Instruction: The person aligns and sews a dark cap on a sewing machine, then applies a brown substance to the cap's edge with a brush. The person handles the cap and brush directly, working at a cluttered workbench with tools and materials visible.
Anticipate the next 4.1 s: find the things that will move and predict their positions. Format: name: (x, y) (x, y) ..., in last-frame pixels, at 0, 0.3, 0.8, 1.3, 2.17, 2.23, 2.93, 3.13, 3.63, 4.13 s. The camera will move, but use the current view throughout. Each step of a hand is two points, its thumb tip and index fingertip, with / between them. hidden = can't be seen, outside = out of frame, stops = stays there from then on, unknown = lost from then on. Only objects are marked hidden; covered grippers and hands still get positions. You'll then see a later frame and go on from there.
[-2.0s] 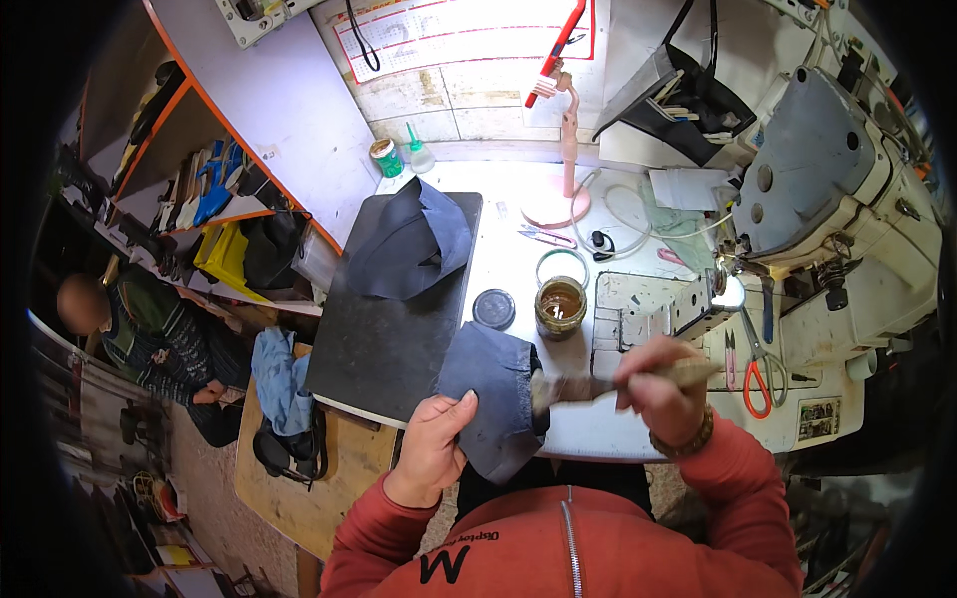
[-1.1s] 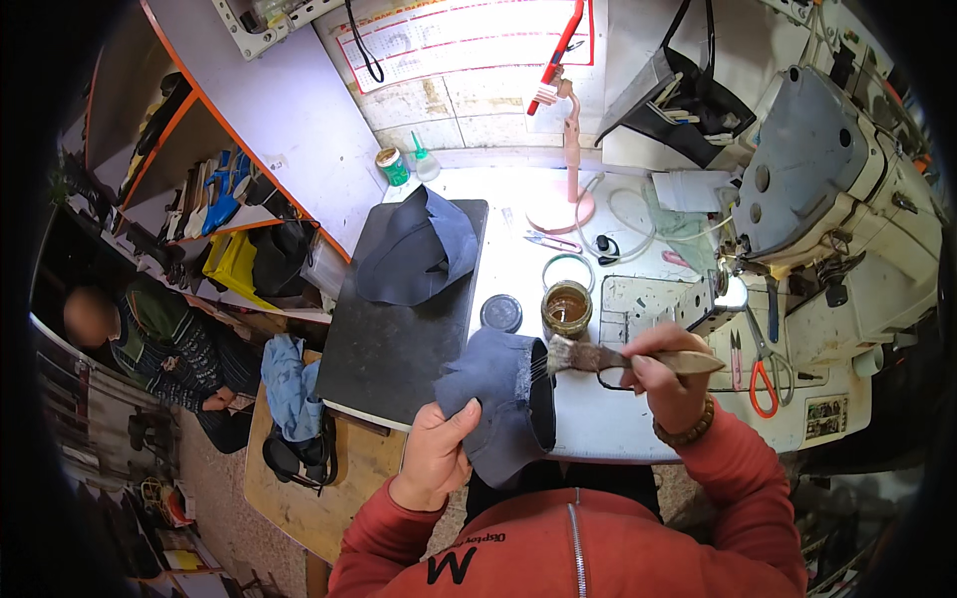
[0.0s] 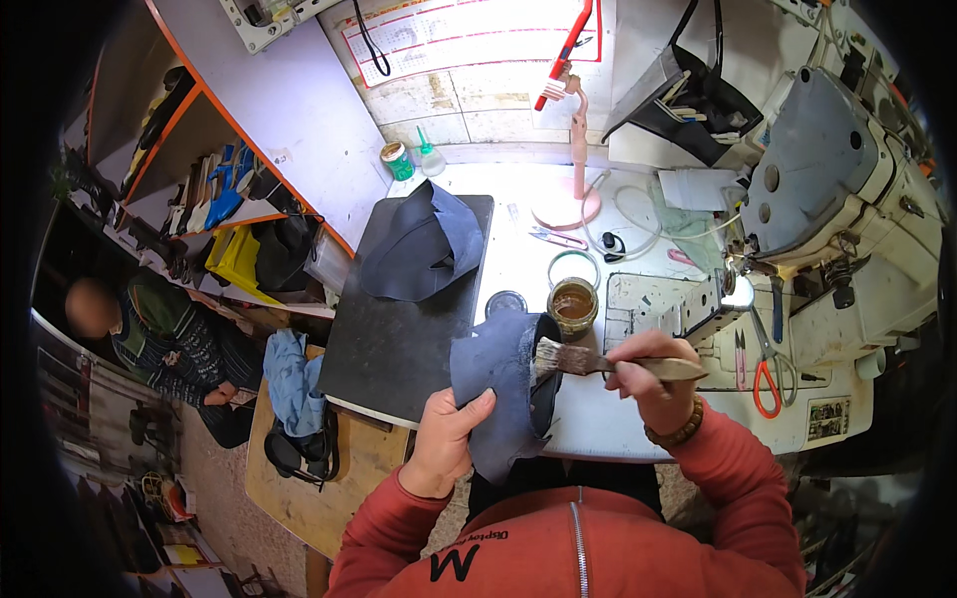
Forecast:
dark blue fabric cap piece: (502, 389) (501, 389) (504, 411) (508, 408) (504, 388) (503, 389) (516, 397) stops
wooden-handled glue brush: (615, 363) (621, 372) (609, 401) (595, 401) (602, 296) (608, 296) (612, 360) (602, 380) (607, 343) (584, 310)
right hand: (621, 374)/(609, 369) (630, 379)/(618, 377) (621, 399)/(611, 396) (614, 395)/(603, 393) (596, 290)/(599, 299) (609, 285)/(607, 295) (618, 356)/(607, 364) (620, 359)/(608, 366) (626, 318)/(614, 327) (598, 330)/(575, 317)

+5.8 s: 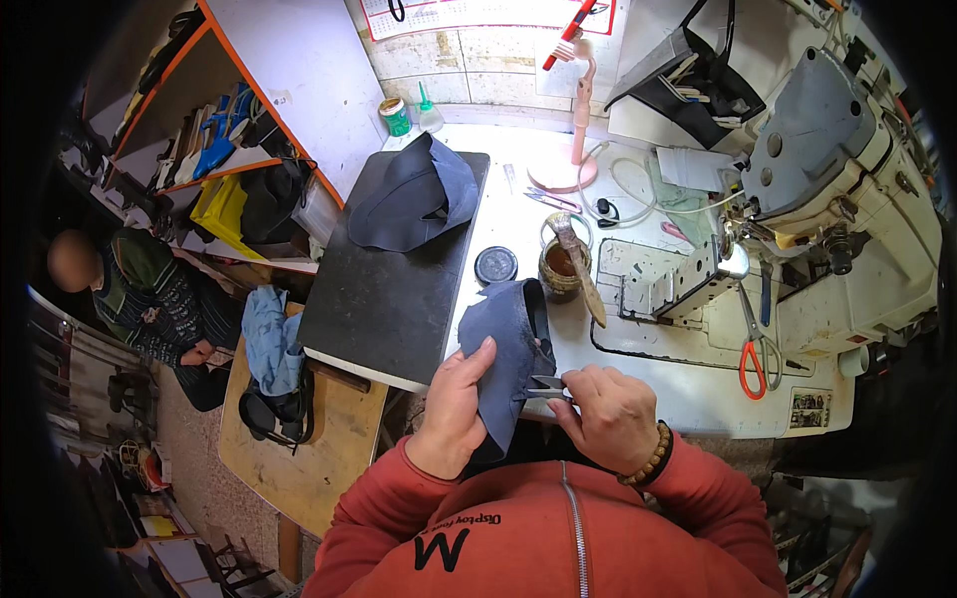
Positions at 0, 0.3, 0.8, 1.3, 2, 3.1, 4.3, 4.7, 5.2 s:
small pink thread snips: (553, 389) (532, 436) (559, 383) (541, 377) (541, 382) (545, 383) (582, 386) (586, 375) (601, 348)
left hand: (485, 337)/(513, 329) (487, 333)/(515, 324) (484, 331)/(511, 322) (481, 330)/(509, 322) (485, 332)/(513, 323) (502, 336)/(526, 326) (472, 328)/(498, 317) (469, 331)/(487, 316) (476, 334)/(496, 321)
right hand: (558, 401)/(570, 388) (538, 441)/(546, 419) (565, 397)/(575, 386) (550, 395)/(560, 380) (548, 398)/(560, 385) (559, 390)/(551, 376) (565, 399)/(543, 411) (557, 381)/(530, 408) (561, 362)/(540, 392)

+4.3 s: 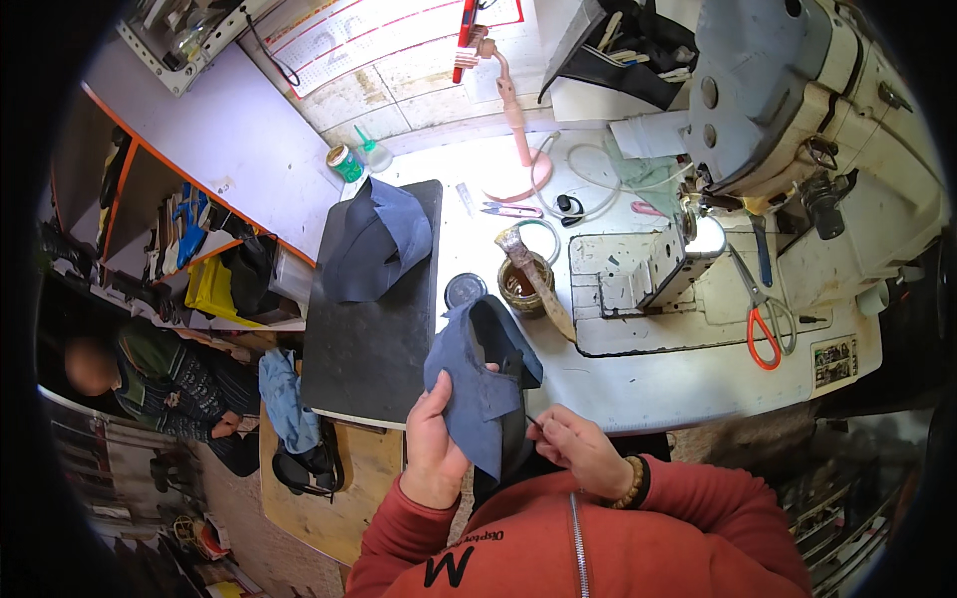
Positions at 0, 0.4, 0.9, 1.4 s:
small pink thread snips: (537, 426) (522, 423) (522, 397) (628, 358)
right hand: (546, 425)/(530, 437) (532, 409)/(513, 439) (531, 390)/(517, 424) (626, 370)/(637, 357)

